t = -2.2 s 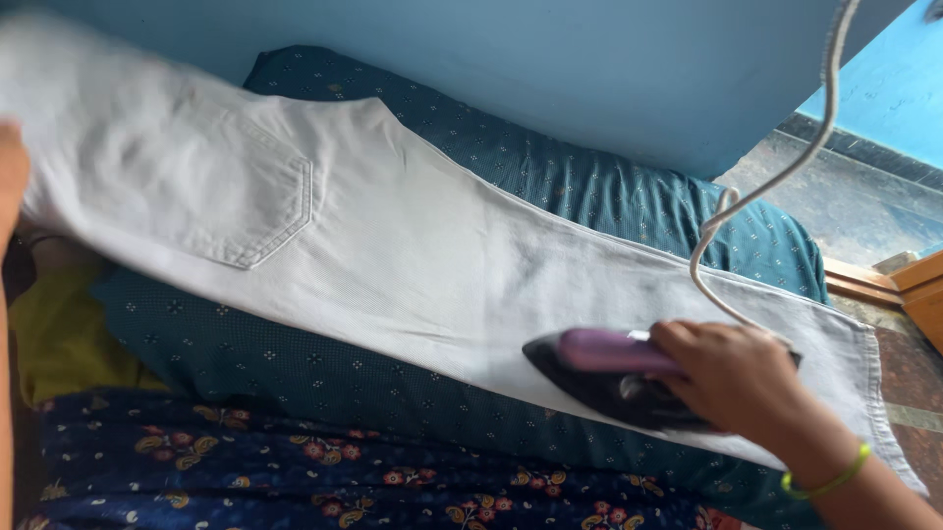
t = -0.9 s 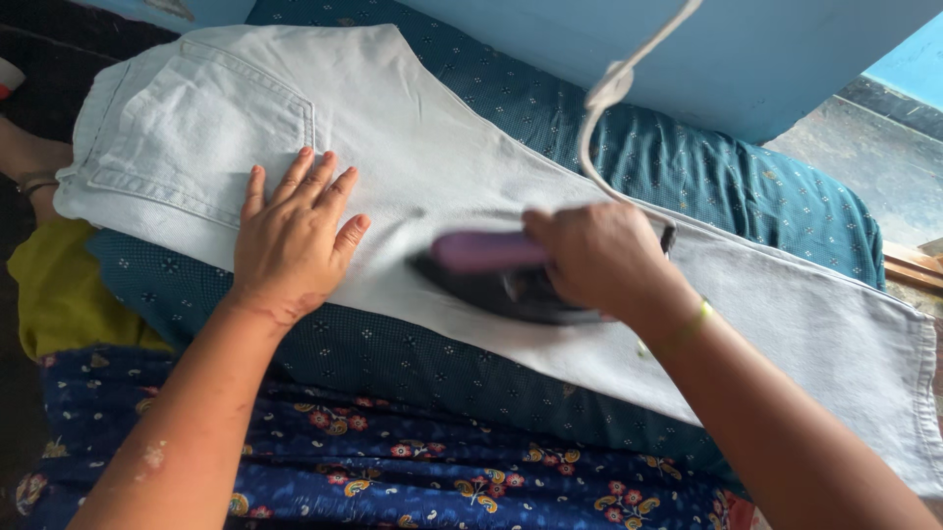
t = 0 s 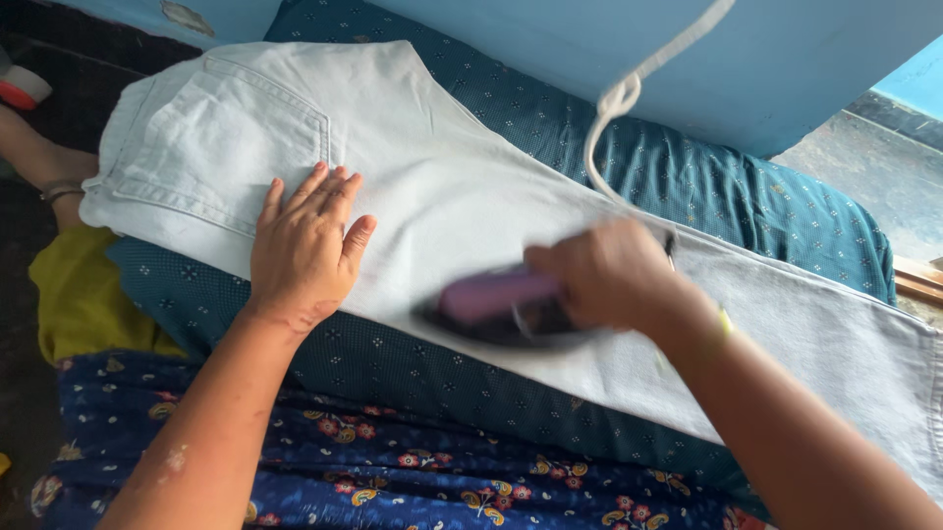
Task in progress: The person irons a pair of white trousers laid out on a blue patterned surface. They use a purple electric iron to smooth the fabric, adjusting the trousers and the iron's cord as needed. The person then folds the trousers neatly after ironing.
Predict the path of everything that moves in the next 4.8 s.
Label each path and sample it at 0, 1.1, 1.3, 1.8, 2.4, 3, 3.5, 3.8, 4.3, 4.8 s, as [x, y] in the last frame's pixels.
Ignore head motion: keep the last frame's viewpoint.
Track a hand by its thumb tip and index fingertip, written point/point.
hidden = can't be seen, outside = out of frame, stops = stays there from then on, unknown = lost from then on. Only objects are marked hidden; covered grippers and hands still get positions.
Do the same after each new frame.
purple and black electric iron: [530, 305] [517, 279] [529, 159] [617, 374] [724, 256] [868, 360] [920, 457] outside outside [865, 305]
left hand: [375, 215]/[354, 176] [377, 182]/[366, 159] [391, 181]/[375, 158] [423, 209]/[398, 169] [506, 237]/[484, 187] [502, 245]/[479, 190] [499, 243]/[474, 191] [508, 244]/[480, 190] [509, 246]/[481, 193] [495, 235]/[472, 181]
right hand: [555, 281]/[540, 261] [545, 245]/[544, 232] [550, 123]/[549, 107] [642, 361]/[627, 333] [749, 231]/[746, 218] [913, 328]/[911, 328] outside outside outside [894, 279]/[889, 267]

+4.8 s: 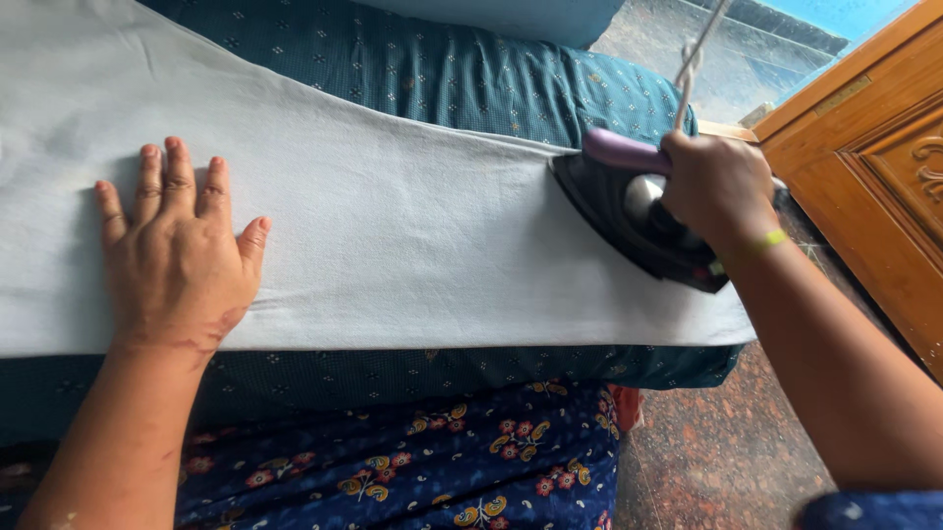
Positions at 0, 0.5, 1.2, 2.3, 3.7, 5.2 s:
purple and black electric iron: [656, 203] [587, 306] [526, 301] [300, 266] [253, 211] [425, 222]
left hand: [266, 218]/[218, 158] [267, 216]/[220, 155] [264, 218]/[217, 159] [28, 256]/outside outside [82, 213]/[42, 170]
right hand: [673, 174]/[668, 163] [598, 296]/[596, 278] [536, 290]/[518, 271] [326, 241]/[313, 220] [268, 163]/[261, 143] [436, 176]/[439, 170]

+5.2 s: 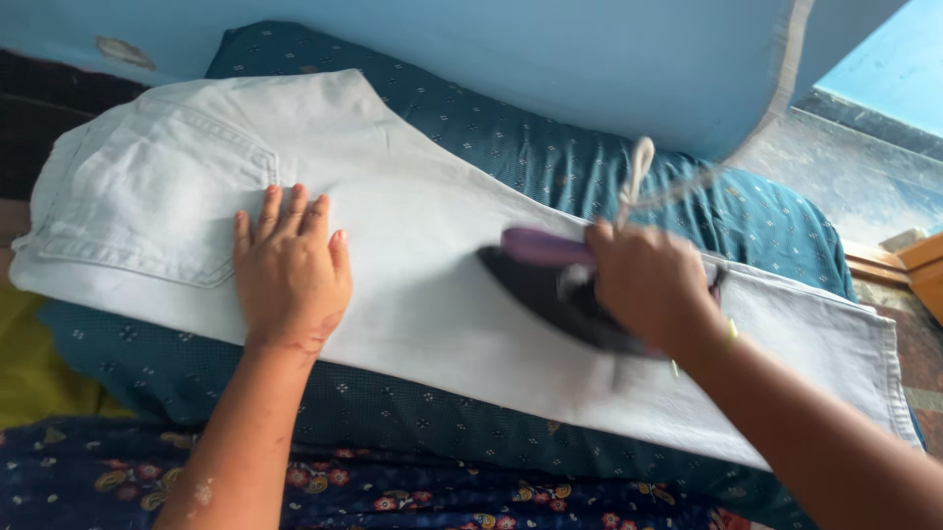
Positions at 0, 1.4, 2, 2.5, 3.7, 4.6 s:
white trousers: [435, 272] [519, 276] [521, 276] [487, 278] [606, 358] [461, 293]
purple and black electric iron: [589, 287] [651, 193] stops
left hand: [340, 235]/[322, 199] [380, 271]/[362, 229] [429, 373]/[440, 289] [426, 343]/[462, 314] [575, 399]/[582, 328] [241, 231]/[246, 169]
right hand: [611, 248]/[614, 243] [840, 449]/[833, 428] [886, 454]/[862, 433] [873, 460]/[846, 441] [883, 293]/[897, 269] [600, 415]/[616, 346]

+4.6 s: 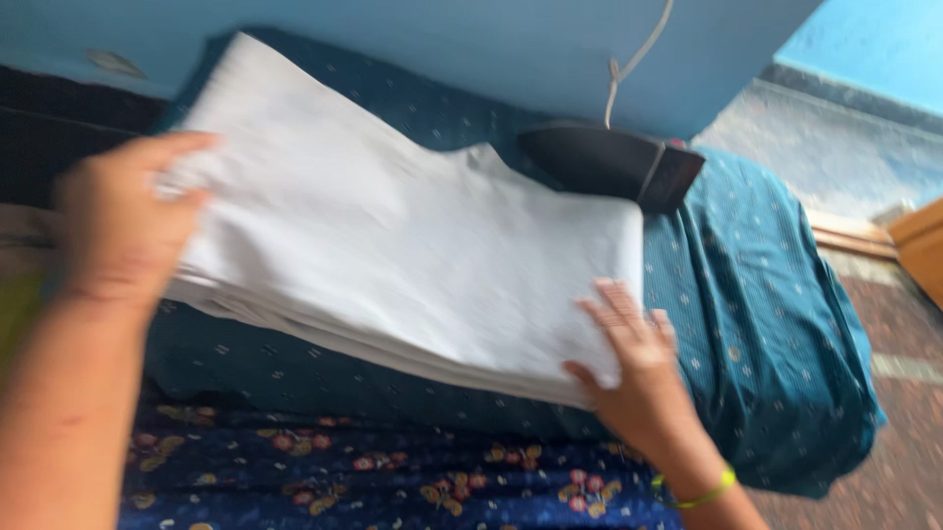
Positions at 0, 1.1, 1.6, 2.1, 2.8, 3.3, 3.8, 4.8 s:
white trousers: [413, 250] [436, 264] [431, 259] [437, 253] [456, 271] [456, 271] [449, 281] [435, 277]
purple and black electric iron: [616, 165] [616, 165] [616, 165] [616, 165] [640, 178] [597, 159] [485, 295] [452, 287]
left hand: [214, 202]/[214, 142] [218, 234]/[217, 176] [247, 219]/[255, 156] [380, 235]/[376, 178] [386, 249]/[380, 186] [389, 245]/[381, 189] [277, 205]/[262, 162] [140, 163]/[142, 168]
right hand: [566, 371]/[581, 305] [664, 353]/[677, 302] [572, 292]/[600, 231] [568, 278]/[588, 223] [635, 123]/[637, 144] [608, 137]/[586, 100] [499, 266]/[476, 239] [457, 256]/[442, 240]

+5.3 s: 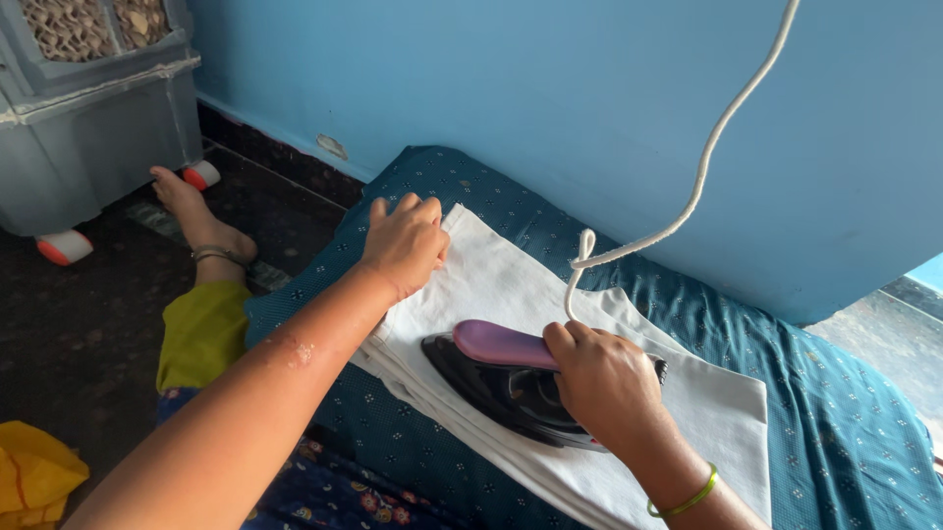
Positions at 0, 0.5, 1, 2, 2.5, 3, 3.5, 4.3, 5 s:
white trousers: [560, 375] [560, 382] [560, 382] [560, 382] [564, 394] [544, 393] stops
purple and black electric iron: [533, 383] [534, 381] [494, 389] [513, 392] [489, 334] [484, 303] [529, 346] [543, 303] [521, 288]
left hand: [441, 263]/[438, 264] [342, 221]/[342, 234] [324, 341]/[313, 347] [338, 365]/[338, 352] [383, 381]/[389, 362] [397, 379]/[393, 360] [444, 341]/[426, 297] [442, 347]/[420, 297] [435, 347]/[420, 299]
right hand: [564, 359]/[559, 346] [560, 356]/[554, 343] [519, 368]/[506, 340] [542, 361]/[539, 345] [511, 314]/[506, 292] [507, 271]/[504, 251] [562, 316]/[558, 299] [571, 273]/[570, 258] [552, 261]/[544, 244]

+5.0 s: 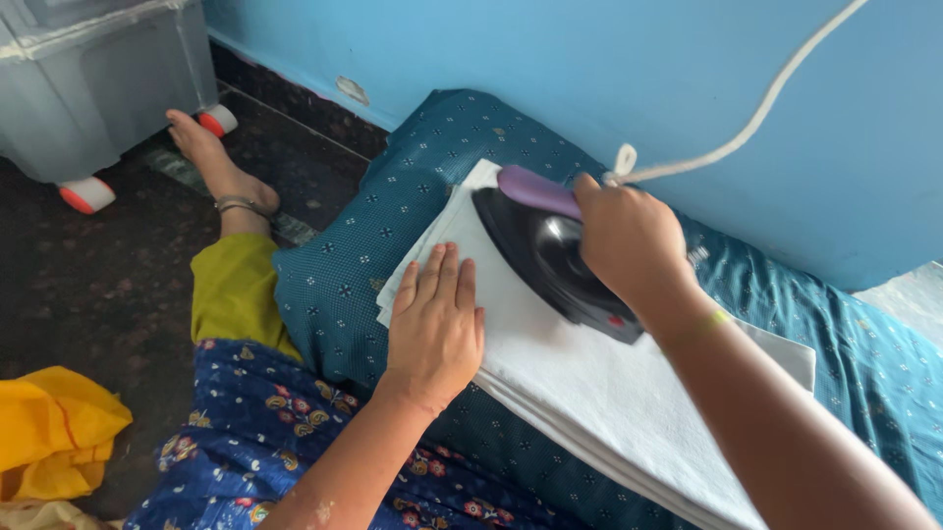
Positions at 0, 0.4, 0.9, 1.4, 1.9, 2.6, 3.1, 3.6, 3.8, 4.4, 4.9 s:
purple and black electric iron: [564, 250] [578, 285] [518, 248] [565, 320] [566, 325] [523, 342] [482, 300] [546, 346] [525, 272] [529, 296] [552, 336]
left hand: [480, 309]/[463, 260] [445, 301]/[427, 261] [421, 294]/[411, 257] [471, 333]/[463, 314] [390, 291]/[391, 298] [271, 258]/[316, 256] [354, 289]/[368, 284] [436, 325]/[432, 303] [446, 328]/[442, 310] [442, 338]/[447, 323] [438, 343]/[446, 324]
right hand: [600, 222]/[592, 203] [597, 262]/[592, 235] [551, 220]/[538, 189] [603, 294]/[598, 274] [600, 309]/[594, 286] [556, 323]/[548, 299] [515, 269]/[510, 253] [581, 321]/[577, 299] [552, 245]/[550, 231] [563, 270]/[558, 249] [581, 308]/[572, 285]

